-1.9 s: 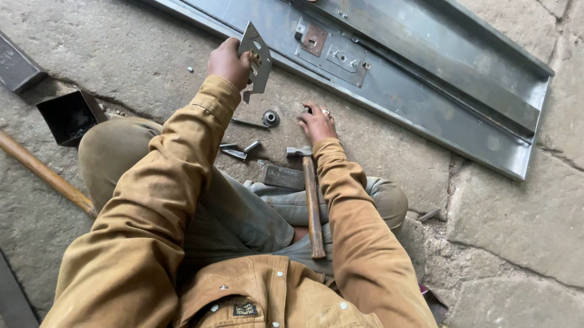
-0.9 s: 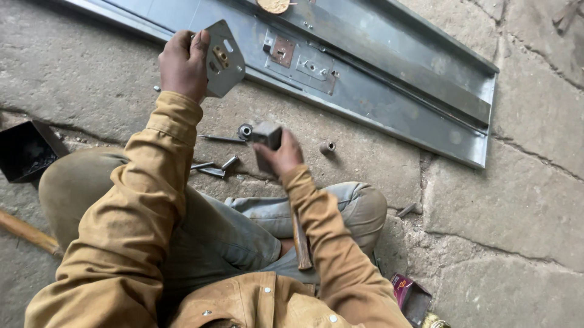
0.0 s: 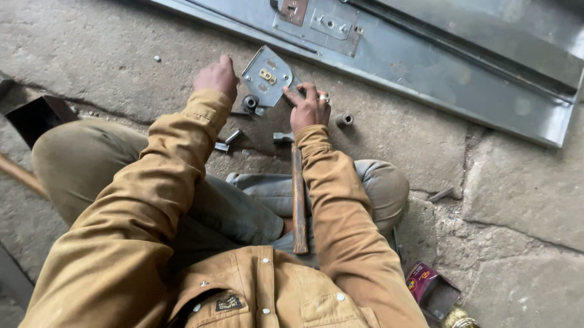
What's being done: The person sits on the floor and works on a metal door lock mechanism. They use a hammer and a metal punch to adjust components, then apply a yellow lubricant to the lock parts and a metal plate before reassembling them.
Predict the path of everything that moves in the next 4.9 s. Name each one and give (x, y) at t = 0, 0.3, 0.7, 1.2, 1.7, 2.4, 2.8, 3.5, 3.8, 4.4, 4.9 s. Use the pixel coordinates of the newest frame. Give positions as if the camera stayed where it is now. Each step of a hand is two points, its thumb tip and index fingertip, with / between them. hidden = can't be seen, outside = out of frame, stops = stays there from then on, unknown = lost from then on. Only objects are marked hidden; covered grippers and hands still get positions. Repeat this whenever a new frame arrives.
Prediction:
wooden-handled ball-peen hammer: (297, 187) (297, 187) (297, 187) (297, 187) (298, 181) (309, 100) (297, 118) (319, 90) (295, 103) (327, 90) (333, 126)
short steel punch with flat head: (234, 138) (254, 106) (284, 59) (284, 60) (285, 65) (286, 66) (284, 67) (231, 95) stops
left hand: (233, 88)/(224, 88) (238, 125)/(233, 126) (283, 66)/(281, 56) (288, 69)/(285, 59) (290, 73)/(288, 63) (292, 74)/(292, 62) (287, 68)/(287, 59) (275, 83)/(268, 57) (274, 93)/(270, 49) (274, 94)/(271, 52) (268, 77)/(265, 52)
right hand: (301, 109)/(283, 94) (305, 109)/(285, 94) (307, 112)/(288, 95) (303, 113)/(288, 94) (294, 191)/(317, 158) (318, 135)/(335, 100) (302, 152)/(315, 118) (320, 144)/(345, 107) (310, 135)/(321, 108) (316, 136)/(334, 104) (321, 154)/(341, 124)

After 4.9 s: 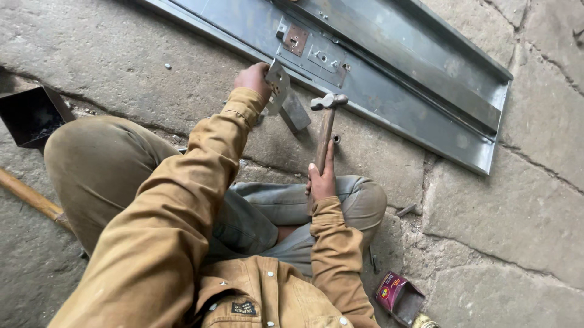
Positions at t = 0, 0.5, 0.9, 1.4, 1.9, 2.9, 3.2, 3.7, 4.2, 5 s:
steel lock plate with brass cam: (276, 87) (271, 102) (272, 100) (272, 100) (264, 69) (259, 94) (263, 99) (273, 100) (280, 100) (283, 101)
wooden-handled ball-peen hammer: (325, 141) (311, 133) (305, 120) (305, 115) (310, 189) (268, 207) stops
short steel punch with flat head: (234, 99) (234, 99) (234, 99) (234, 99) (234, 99) (234, 99) (234, 99) (258, 84) (285, 68) (295, 86)
left hand: (270, 87)/(270, 65) (274, 122)/(279, 113) (273, 124)/(274, 119) (269, 126)/(272, 124) (252, 77)/(247, 65) (264, 110)/(266, 122) (267, 115)/(268, 132) (232, 100)/(233, 93) (284, 74)/(282, 65) (292, 91)/(292, 80)
right hand: (311, 166)/(332, 141) (302, 161)/(322, 133) (298, 150)/(318, 123) (298, 151)/(312, 122) (310, 200)/(315, 176) (275, 110)/(265, 114) (273, 115)/(266, 117) (279, 116)/(270, 112) stops

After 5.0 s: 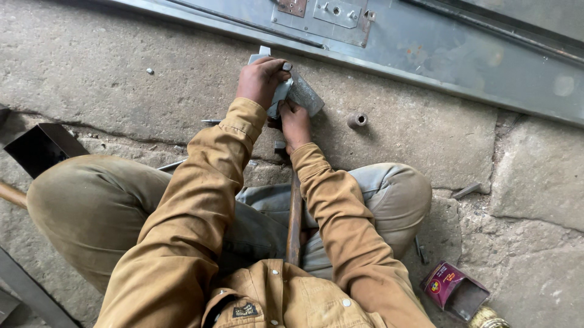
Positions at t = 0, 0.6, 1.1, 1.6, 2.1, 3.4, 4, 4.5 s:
wooden-handled ball-peen hammer: (295, 202) (304, 195) (329, 144) (318, 113) (310, 127) (311, 93) (314, 94) (309, 96)
short steel punch with flat head: (286, 68) (287, 72) (288, 72) (287, 74) (235, 50) (212, 97) stops
left hand: (286, 73)/(284, 60) (284, 75)/(287, 66) (284, 75)/(289, 68) (281, 74)/(289, 67) (242, 63)/(240, 67) (267, 87)/(259, 52) (264, 76)/(260, 61) (260, 87)/(241, 49)
right hand: (282, 101)/(272, 101) (286, 185)/(302, 145) (314, 168)/(331, 133) (312, 147)/(324, 108) (308, 160)/(320, 124) (316, 128)/(324, 91) (330, 127)/(328, 92) (325, 126)/(327, 90)

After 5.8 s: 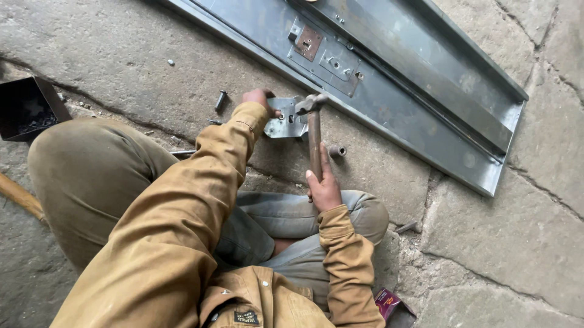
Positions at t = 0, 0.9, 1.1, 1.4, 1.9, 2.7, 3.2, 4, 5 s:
steel lock plate with brass cam: (285, 118) (288, 117) (285, 118) (295, 116) (348, 207) (384, 170) (395, 174) (329, 151) (344, 160)
wooden-handled ball-peen hammer: (315, 144) (314, 124) (309, 137) (315, 211) (276, 233) (276, 233) (276, 233) (276, 233) (277, 228)
long thin steel punch: (182, 152) (182, 152) (182, 152) (182, 152) (182, 152) (182, 152) (242, 144) (346, 130) (362, 142)
left hand: (279, 114)/(273, 95) (280, 117)/(274, 96) (279, 115)/(274, 98) (282, 105)/(284, 98) (313, 189)/(318, 173) (219, 114)/(216, 110) (197, 133)/(194, 128) (347, 122)/(347, 115) (359, 152)/(359, 151)
right hand: (309, 173)/(326, 142) (304, 162)/(320, 132) (303, 165)/(321, 136) (307, 218)/(320, 193) (316, 218)/(314, 201) (388, 179)/(391, 170) (394, 184)/(400, 176) (336, 149)/(339, 140) (259, 232)/(284, 198)

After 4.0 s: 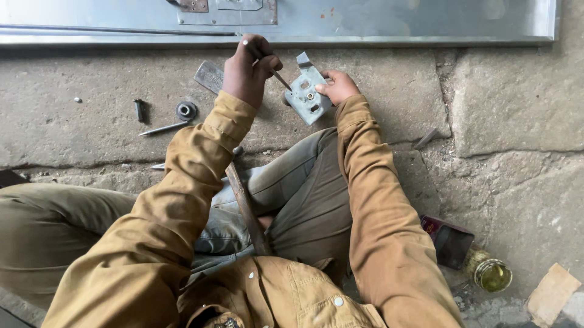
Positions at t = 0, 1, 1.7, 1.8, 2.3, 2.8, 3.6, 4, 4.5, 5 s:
steel lock plate with brass cam: (308, 95) (315, 97) (315, 97) (315, 97) (310, 97) (238, 106) (290, 134) (213, 89) (221, 88) (226, 85)
wooden-handled ball-peen hammer: (241, 199) (259, 198) (345, 108) (364, 99) (311, 196) (269, 208) (279, 206) stops
rectangular steel block: (212, 77) (212, 77) (212, 77) (212, 77) (212, 77) (212, 77) (212, 77) (212, 77) (219, 73) (231, 87)
long thin steel punch: (268, 67) (315, 68) (315, 74) (318, 73) (307, 61) (217, 71) (228, 137) (232, 158) stops
left hand: (273, 57)/(266, 49) (319, 81)/(319, 79) (320, 84)/(318, 82) (318, 83)/(318, 81) (309, 61)/(310, 58) (223, 63)/(223, 59) (276, 124)/(272, 116) (208, 92)/(198, 89) (213, 86)/(204, 89) (223, 84)/(209, 86)
right hand: (318, 87)/(319, 77) (253, 207)/(270, 164) (358, 140)/(385, 91) (360, 139)/(388, 90) (303, 203)/(317, 162) (268, 196)/(265, 181) (294, 125)/(299, 111) (274, 124)/(265, 101) (245, 102)/(226, 87) (252, 198)/(253, 154)

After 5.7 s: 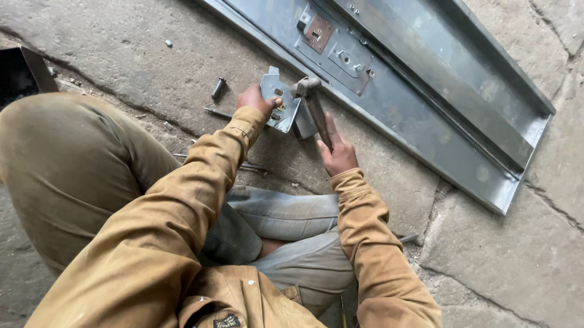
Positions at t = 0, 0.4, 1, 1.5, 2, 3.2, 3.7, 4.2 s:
steel lock plate with brass cam: (280, 102) (279, 102) (276, 98) (282, 110) (283, 108) (248, 177) stops
wooden-handled ball-peen hammer: (318, 117) (323, 118) (327, 117) (331, 123) (329, 114) (293, 224) stops
long grey steel door panel: (383, 59) (383, 59) (383, 59) (383, 59) (383, 59) (369, 33) (367, 74) (370, 60)
left hand: (281, 101)/(261, 94) (280, 100)/(261, 92) (272, 96)/(267, 87) (273, 130)/(290, 116) (271, 130)/(290, 115) (230, 52)/(242, 35) unknown
right hand: (320, 141)/(334, 109) (323, 142)/(337, 113) (324, 141)/(340, 113) (326, 145)/(342, 119) (324, 139)/(338, 111) (355, 127)/(369, 108) (321, 135)/(323, 113) (386, 282)/(424, 299)

